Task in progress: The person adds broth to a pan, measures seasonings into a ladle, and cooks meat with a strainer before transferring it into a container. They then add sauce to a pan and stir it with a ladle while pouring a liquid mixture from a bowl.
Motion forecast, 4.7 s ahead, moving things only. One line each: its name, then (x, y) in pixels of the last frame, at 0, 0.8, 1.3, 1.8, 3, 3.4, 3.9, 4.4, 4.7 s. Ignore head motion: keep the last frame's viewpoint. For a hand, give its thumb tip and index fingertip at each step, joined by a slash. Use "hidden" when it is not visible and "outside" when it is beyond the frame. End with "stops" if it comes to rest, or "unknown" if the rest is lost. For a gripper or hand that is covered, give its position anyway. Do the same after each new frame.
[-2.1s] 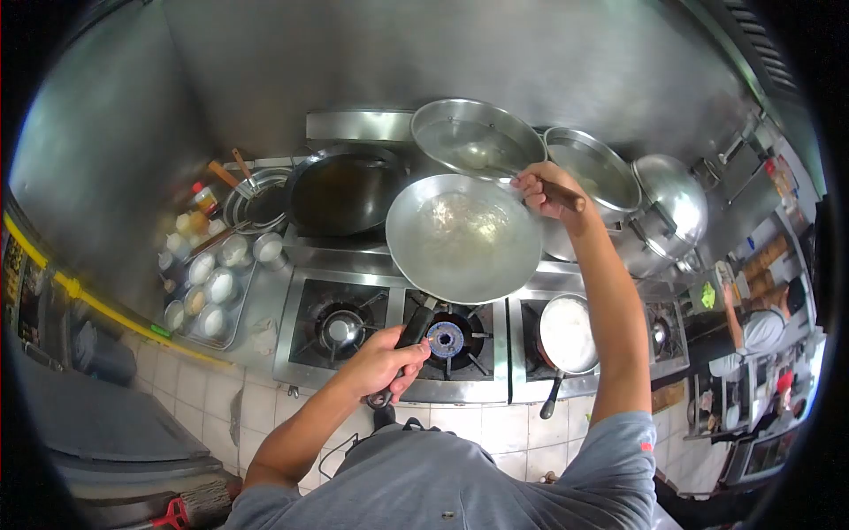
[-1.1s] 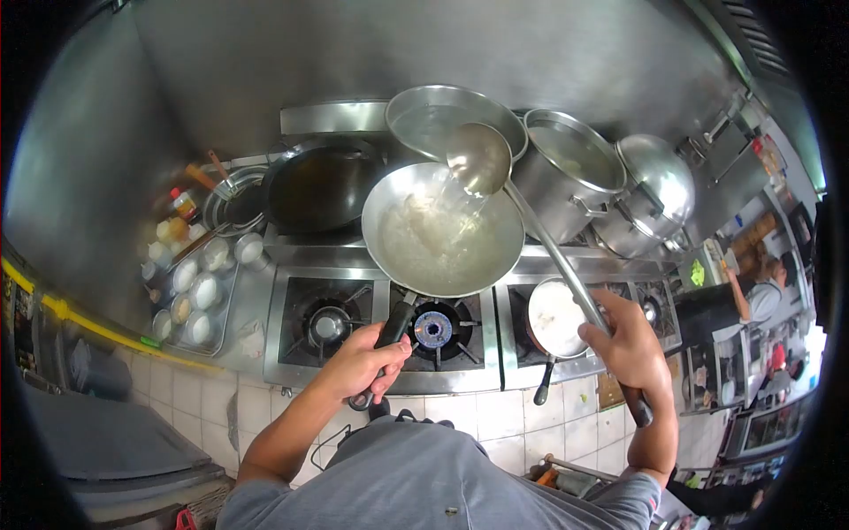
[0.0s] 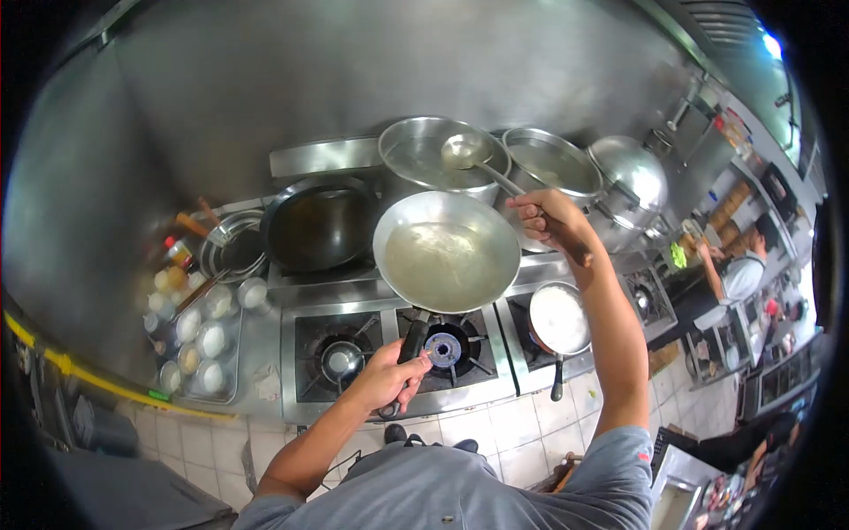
silver frying pan with black handle: (446, 254) (437, 333) (444, 341) stops
long steel ladle with wooden grip: (511, 187) (496, 379) (512, 399) (509, 395) outside (149, 497) (122, 454) (112, 446) (111, 440)
left hand: (431, 363)/(427, 364) (457, 416)/(450, 413) (468, 409)/(463, 410) (471, 411)/(459, 406) outside (144, 497)/(154, 505) (120, 445)/(128, 456) (111, 438)/(119, 450) (111, 431)/(118, 443)
right hand: (519, 200)/(512, 205) (507, 426)/(506, 410) (521, 436)/(523, 416) (520, 437)/(523, 424) (216, 443)/(216, 431) (187, 347)/(194, 347) (174, 382)/(172, 371) (165, 377)/(169, 372) (163, 381)/(167, 379)

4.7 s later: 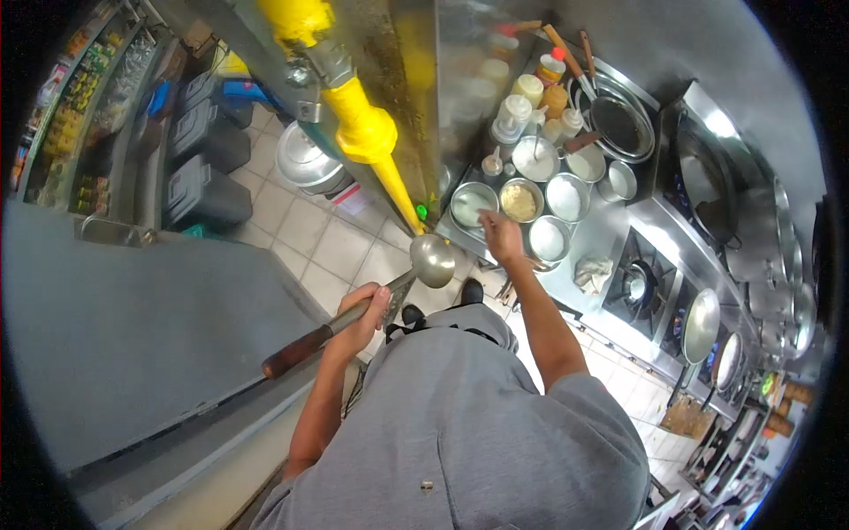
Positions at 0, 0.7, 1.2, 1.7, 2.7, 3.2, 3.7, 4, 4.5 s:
long steel ladle with wooden grip: (371, 302) (378, 296) (384, 281) (406, 258) (450, 228) (427, 242) (440, 228) (446, 227) (454, 235)
small metal seasoning spoon: (474, 208) (515, 200) (491, 215) (528, 198) (525, 215) (531, 215) (543, 223) (550, 228) (564, 238)
left hand: (385, 289)/(385, 310) (394, 282)/(390, 304) (401, 269)/(395, 294) (425, 248)/(418, 270) (467, 221)/(465, 236) (440, 233)/(436, 252) (451, 219)/(448, 235) (452, 218)/(450, 233) (457, 228)/(453, 243)
right hand: (489, 218)/(490, 215) (504, 207)/(503, 213) (518, 214)/(509, 217) (538, 215)/(535, 213) (553, 216)/(544, 217) (547, 217)/(538, 218) (569, 221)/(559, 218) (541, 250)/(540, 234) (578, 253)/(572, 249)

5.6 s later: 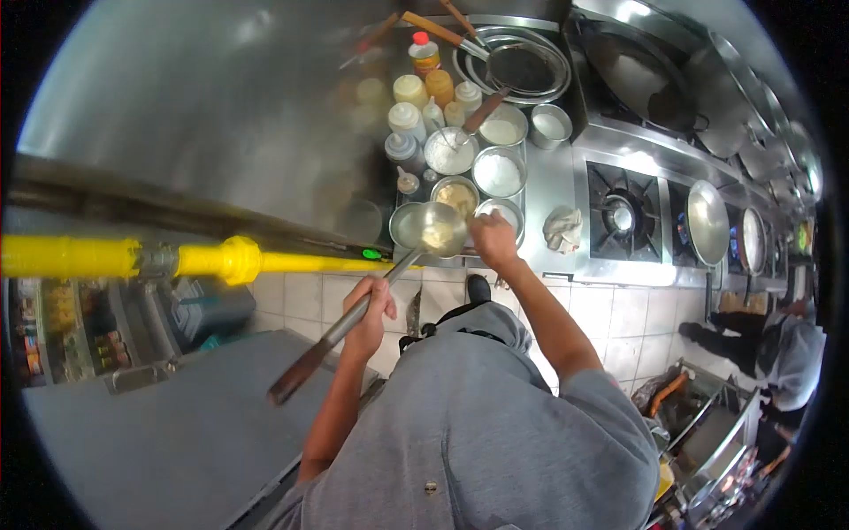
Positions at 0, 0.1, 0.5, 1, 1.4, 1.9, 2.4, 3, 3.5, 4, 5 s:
long steel ladle with wooden grip: (375, 291) (376, 288) (470, 244) (704, 286) (719, 282) (730, 272) (756, 286) (725, 271) (764, 290) (696, 273) hidden
mesh strainer with wooden handle: (517, 72) (517, 72) (517, 72) (517, 72) (517, 72) (517, 72) (517, 72) (517, 72) (517, 72) (517, 72) (560, 16)
left hand: (383, 283)/(386, 299) (375, 295)/(377, 309) (469, 253)/(467, 266) (622, 322)/(633, 294) (577, 301)/(572, 283) (577, 260)/(576, 235) (584, 253)/(582, 228) (598, 252)/(595, 237) (525, 144)/(515, 130) (485, 139)/(464, 103) (567, 155)/(547, 137)
right hand: (476, 233)/(474, 223) (471, 237)/(469, 221) (496, 316)/(495, 329) (666, 307)/(666, 304) (698, 317)/(700, 317) (723, 301)/(717, 296) (741, 332)/(739, 325) (720, 306)/(715, 298) (750, 325)/(748, 317) (662, 312)/(659, 320) (562, 206)/(567, 196)

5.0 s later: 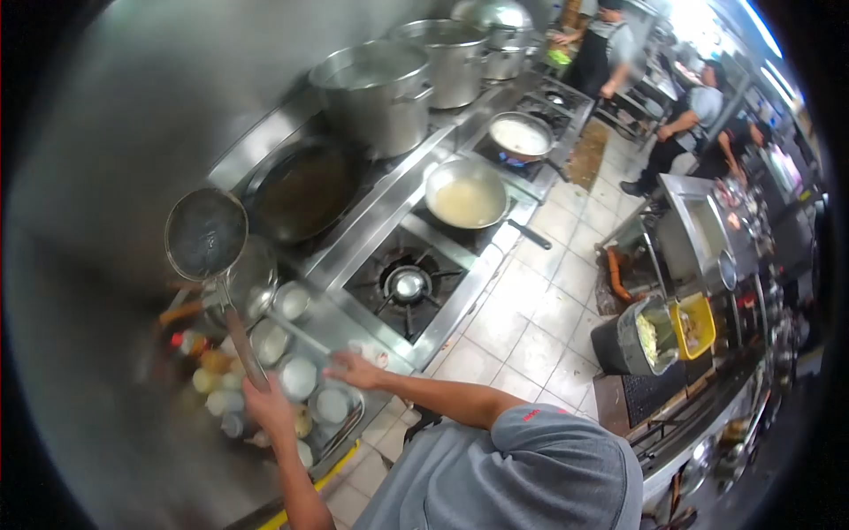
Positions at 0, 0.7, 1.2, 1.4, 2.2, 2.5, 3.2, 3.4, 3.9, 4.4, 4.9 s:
mesh strainer with wooden handle: (210, 241) (661, 330) (704, 315) (726, 361) (615, 310) (580, 179) (529, 116) (531, 129) (521, 140) stops
left hand: (272, 374)/(256, 373) (584, 365)/(568, 345) (628, 332)/(612, 317) (616, 337)/(597, 322) (604, 329)/(586, 320) (567, 303)/(550, 294) (478, 347)/(461, 350) (478, 370)/(470, 381) (447, 364)/(448, 377) (455, 374)/(456, 385) (511, 358)/(513, 369)
right hand: (330, 372)/(335, 351) (645, 366)/(646, 367) (685, 343)/(699, 343) (692, 353)/(703, 360) (630, 363)/(631, 363) (619, 251)/(619, 252) (581, 127)/(581, 125) (583, 136)/(583, 137) (563, 150)/(568, 155) (553, 148)/(555, 152) (579, 144)/(578, 151)

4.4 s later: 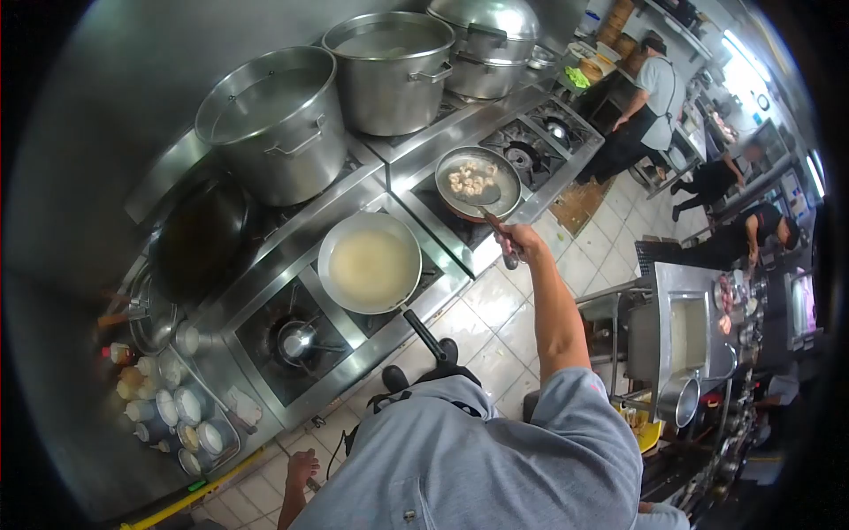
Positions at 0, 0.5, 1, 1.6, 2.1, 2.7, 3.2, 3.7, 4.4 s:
mesh strainer with wooden handle: (475, 187) (496, 182) (501, 178) (489, 183) (493, 175) (487, 177) (508, 157) (504, 182) (495, 180)
left hand: (313, 450)/(314, 457) (375, 450)/(378, 458) (447, 442)/(445, 448) (429, 424)/(435, 432) (428, 426)/(430, 432) (431, 424)/(427, 429) (437, 421)/(438, 428) (439, 432)/(443, 437) (417, 414)/(416, 415)
right hand: (501, 224)/(501, 233) (545, 223)/(539, 232) (551, 208)/(549, 215) (542, 224)/(540, 230) (541, 223)/(543, 233) (526, 236)/(521, 244) (565, 197)/(563, 197) (566, 199)/(558, 198) (545, 223)/(539, 229)

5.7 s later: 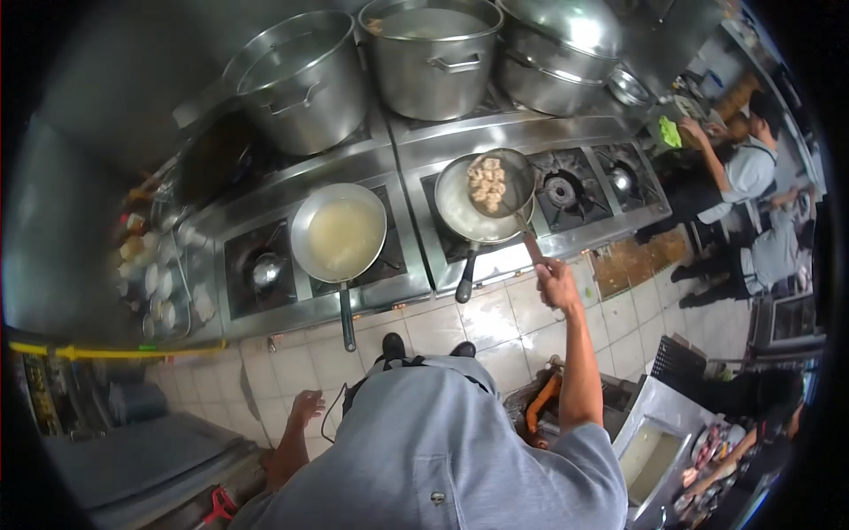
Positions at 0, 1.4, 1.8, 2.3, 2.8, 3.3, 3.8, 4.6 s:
mesh strainer with wooden handle: (503, 187) (498, 180) (504, 196) (479, 203) (481, 194) (507, 132) (480, 204) (537, 224)
left hand: (319, 392)/(320, 397) (319, 394)/(320, 398) (322, 405)/(323, 408) (326, 409)/(329, 413) (322, 398)/(324, 402) (319, 400)/(322, 405) (304, 396)/(305, 402) (360, 360)/(356, 361)
right hand: (539, 266)/(535, 267) (548, 255)/(543, 258) (577, 242)/(577, 244) (544, 258)/(540, 262) (540, 266)/(535, 275) (571, 257)/(563, 257) (475, 304)/(478, 305) (519, 321)/(517, 321)

